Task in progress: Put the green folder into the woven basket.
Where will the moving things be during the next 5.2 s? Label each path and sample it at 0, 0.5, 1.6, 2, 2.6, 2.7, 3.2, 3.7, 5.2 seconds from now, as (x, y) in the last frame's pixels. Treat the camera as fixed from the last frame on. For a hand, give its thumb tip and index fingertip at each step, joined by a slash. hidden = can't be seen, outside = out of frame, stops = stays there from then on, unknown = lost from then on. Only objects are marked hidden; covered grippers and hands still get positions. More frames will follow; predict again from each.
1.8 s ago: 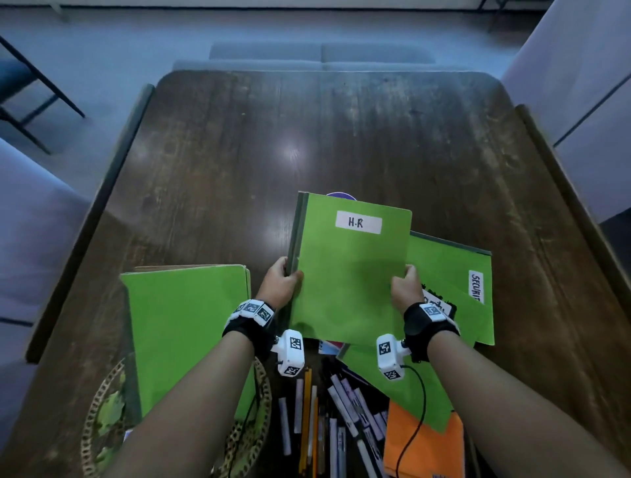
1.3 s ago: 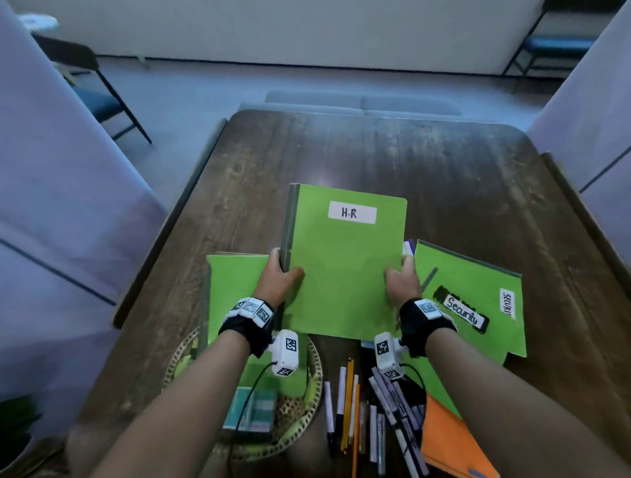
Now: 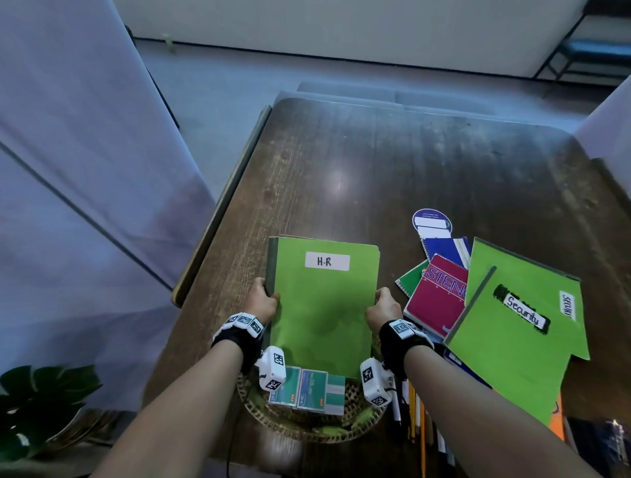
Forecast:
green folder labeled H.R: (323, 306) (323, 307) (307, 300) (307, 300) (307, 300) (307, 300) (307, 300) hidden hidden
green folder with scribbled Security label: (511, 345) (511, 345) (512, 339) (509, 343) (506, 328) (499, 317) (417, 283) (331, 301) (325, 308)
left hand: (275, 295)/(267, 287) (276, 297)/(265, 288) (506, 311)/(484, 306) (490, 316)/(468, 302) (463, 310)/(459, 299) (458, 301)/(454, 292) (375, 278)/(371, 271) (284, 293)/(277, 288) (300, 291)/(296, 287)
right hand: (377, 311)/(376, 300) (376, 311)/(375, 300) (540, 341)/(548, 339) (551, 356)/(576, 347) (567, 342)/(573, 328) (562, 334)/(564, 316) (475, 279)/(476, 263) (381, 293)/(384, 281) (372, 308)/(382, 294)

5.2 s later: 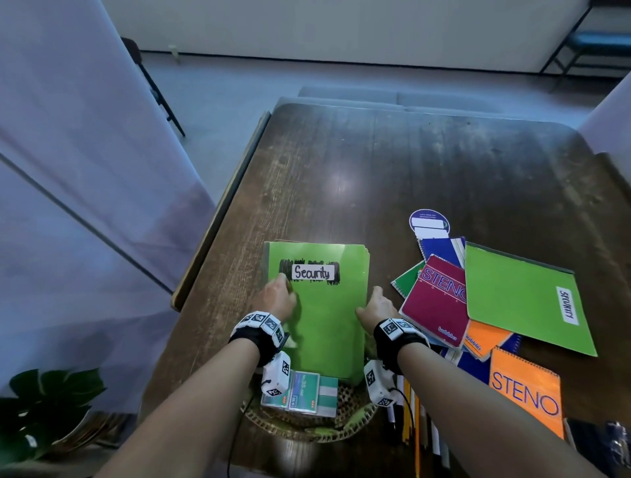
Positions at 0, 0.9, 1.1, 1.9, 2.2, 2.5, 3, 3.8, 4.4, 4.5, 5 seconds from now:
green folder with scribbled Security label: (317, 310) (307, 300) (307, 300) (307, 300) (307, 300) (307, 300) (307, 300) hidden hidden hidden hidden
green folder with plain SECURITY label: (525, 296) (500, 303) (494, 302) (482, 292) (480, 277) (459, 266) (357, 262) (317, 311) (318, 301) (318, 304) (317, 308)
left hand: (292, 294)/(288, 290) (521, 286)/(505, 275) (520, 287)/(502, 270) (476, 267)/(475, 259) (468, 263)/(473, 252) (438, 261)/(444, 248) (316, 264)/(319, 254) (281, 301)/(262, 291) (278, 293)/(271, 283) (278, 294)/(272, 283) (276, 301)/(268, 286)
right hand: (363, 310)/(374, 295) (537, 327)/(542, 316) (538, 321)/(542, 308) (557, 309)/(554, 298) (554, 294)/(551, 284) (526, 283)/(525, 271) (408, 272)/(410, 261) (351, 310)/(362, 294) (361, 303)/(368, 289) (359, 304)/(366, 291) (364, 312)/(366, 289)

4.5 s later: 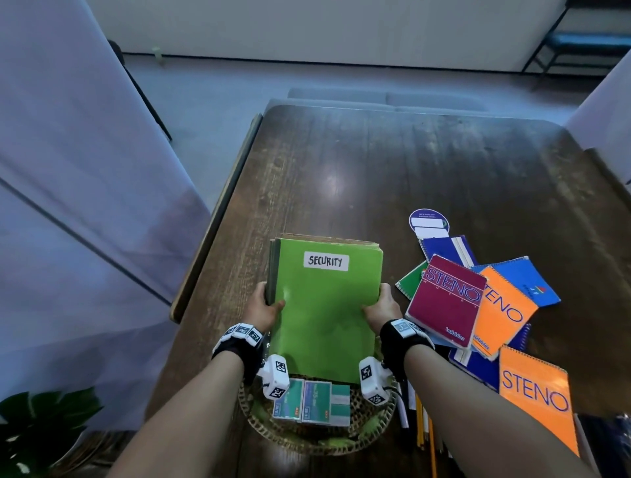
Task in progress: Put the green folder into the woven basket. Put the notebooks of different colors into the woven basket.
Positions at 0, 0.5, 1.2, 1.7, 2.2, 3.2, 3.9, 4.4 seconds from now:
maroon STENO notebook: (447, 300) (447, 300) (447, 300) (454, 298) (451, 304) (457, 315) (438, 287) (339, 303)
left hand: (284, 301)/(277, 289) (282, 308)/(273, 292) (339, 285)/(339, 281) (449, 291)/(436, 286) (443, 293)/(427, 290) (446, 305)/(437, 295) (420, 280)/(418, 263) (318, 305)/(317, 283)
right hand: (368, 308)/(374, 294) (373, 315)/(374, 292) (396, 317)/(398, 309) (487, 311)/(484, 318) (496, 310)/(497, 306) (489, 311)/(494, 307) (467, 292)/(465, 279) (365, 308)/(360, 297)

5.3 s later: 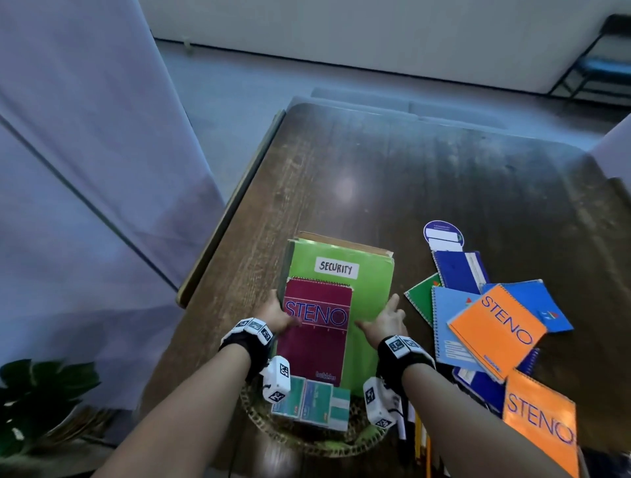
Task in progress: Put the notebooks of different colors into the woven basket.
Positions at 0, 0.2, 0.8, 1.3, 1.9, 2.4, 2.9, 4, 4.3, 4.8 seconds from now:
orange STENO notebook: (497, 331) (497, 331) (497, 331) (497, 331) (477, 334) (466, 337) (466, 327) (318, 311) (316, 330) (312, 329)
left hand: (302, 322)/(281, 297) (302, 318)/(284, 298) (297, 323)/(270, 284) (394, 309)/(389, 310) (490, 316)/(472, 306) (470, 316)/(465, 312) (466, 314)/(465, 307) (292, 313)/(295, 306) (279, 320)/(279, 318) (288, 315)/(277, 310)
right hand: (360, 323)/(395, 298) (358, 326)/(395, 296) (354, 329)/(371, 308) (431, 335)/(434, 341) (527, 352)/(530, 356) (517, 340)/(524, 342) (518, 329)/(520, 324) (352, 316)/(346, 301) (345, 323)/(345, 329) (345, 324)/(345, 335)

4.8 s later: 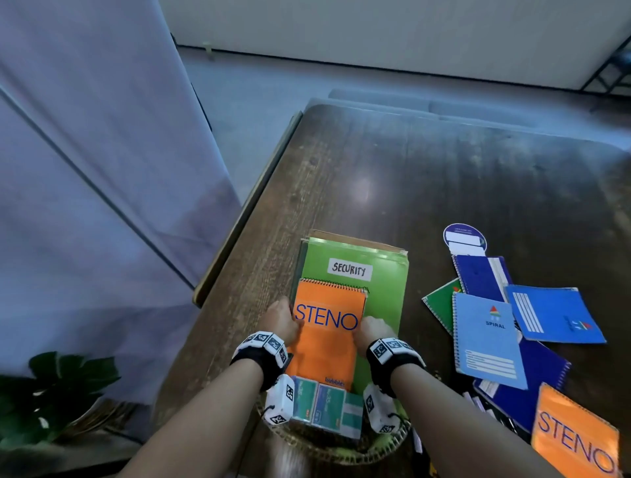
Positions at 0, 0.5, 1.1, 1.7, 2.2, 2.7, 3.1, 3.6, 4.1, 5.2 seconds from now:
orange STENO notebook: (577, 439) (577, 439) (577, 439) (581, 467) (570, 406) (574, 375) (524, 332) (385, 309) (325, 333) (324, 331)
left hand: (301, 317)/(290, 312) (297, 319)/(289, 319) (450, 340)/(434, 340) (555, 402)/(535, 397) (555, 365)/(546, 357) (541, 346)/(539, 343) (493, 313)/(489, 301) (360, 304)/(363, 280) (294, 325)/(290, 315) (310, 319)/(293, 289)
right hand: (359, 329)/(358, 341) (357, 336)/(361, 344) (490, 360)/(498, 372) (594, 431)/(611, 420) (594, 391)/(596, 392) (593, 360)/(593, 358) (541, 334)/(535, 318) (409, 318)/(406, 304) (355, 336)/(351, 337) (373, 330)/(398, 312)

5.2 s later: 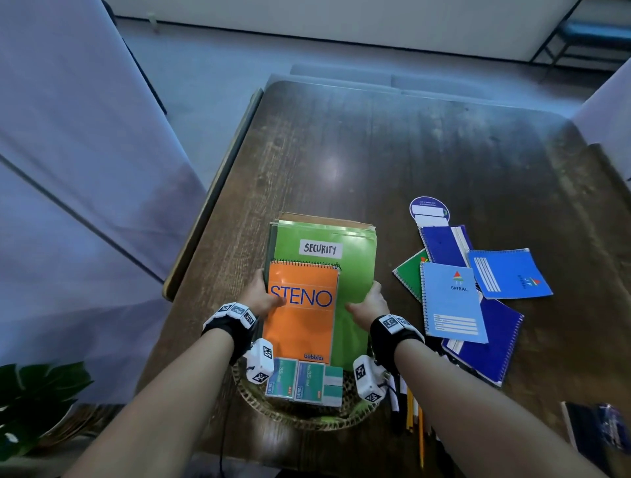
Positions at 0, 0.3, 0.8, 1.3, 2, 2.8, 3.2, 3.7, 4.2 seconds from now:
green folder with plain SECURITY label: (351, 286) (354, 285) (370, 280) stops
orange STENO notebook: (301, 311) (301, 311) (312, 302) stops
light blue SPIRAL notebook: (453, 302) (453, 302) (453, 302) (454, 301) (449, 308) (361, 288) (314, 303) (305, 317) (301, 316)
left hand: (286, 301)/(267, 274) (289, 298)/(266, 273) (313, 277)/(307, 255) (447, 295)/(432, 292) (440, 309)/(437, 299) (343, 295)/(346, 283) (290, 308)/(290, 299) (274, 323)/(259, 306) (267, 322)/(258, 322)
right hand: (348, 305)/(371, 286) (351, 303)/(369, 286) (377, 294)/(379, 280) (470, 304)/(475, 306) (477, 316)/(483, 315) (390, 306)/(395, 303) (341, 309)/(337, 303) (333, 319)/(332, 316) (330, 318)/(332, 318)

